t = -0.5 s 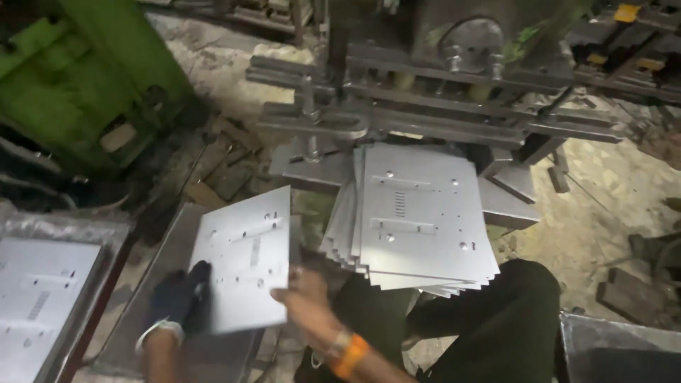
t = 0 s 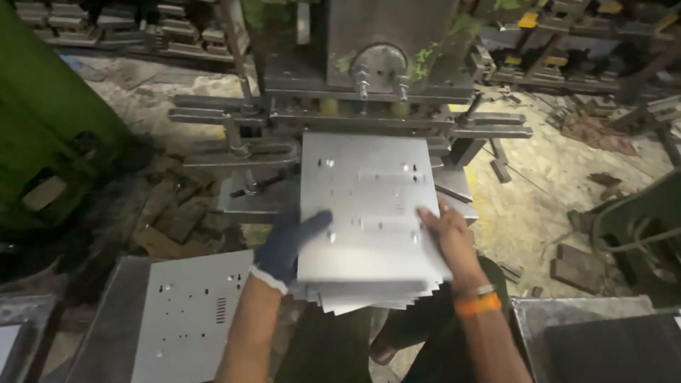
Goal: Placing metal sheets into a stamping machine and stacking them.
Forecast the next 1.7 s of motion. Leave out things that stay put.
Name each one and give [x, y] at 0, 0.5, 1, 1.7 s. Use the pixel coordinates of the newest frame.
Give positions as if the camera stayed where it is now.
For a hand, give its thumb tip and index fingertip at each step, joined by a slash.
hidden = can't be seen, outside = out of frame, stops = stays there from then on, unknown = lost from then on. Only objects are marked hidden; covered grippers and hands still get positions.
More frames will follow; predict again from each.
perforated silver metal sheet: [369, 207] [370, 180] [372, 183] [378, 234]
left hand: [324, 214]/[328, 200] [325, 175]/[330, 173] [327, 172]/[331, 172] [323, 213]/[341, 210]
right hand: [419, 210]/[417, 199] [419, 176]/[416, 182] [414, 176]/[413, 175] [357, 221]/[360, 173]

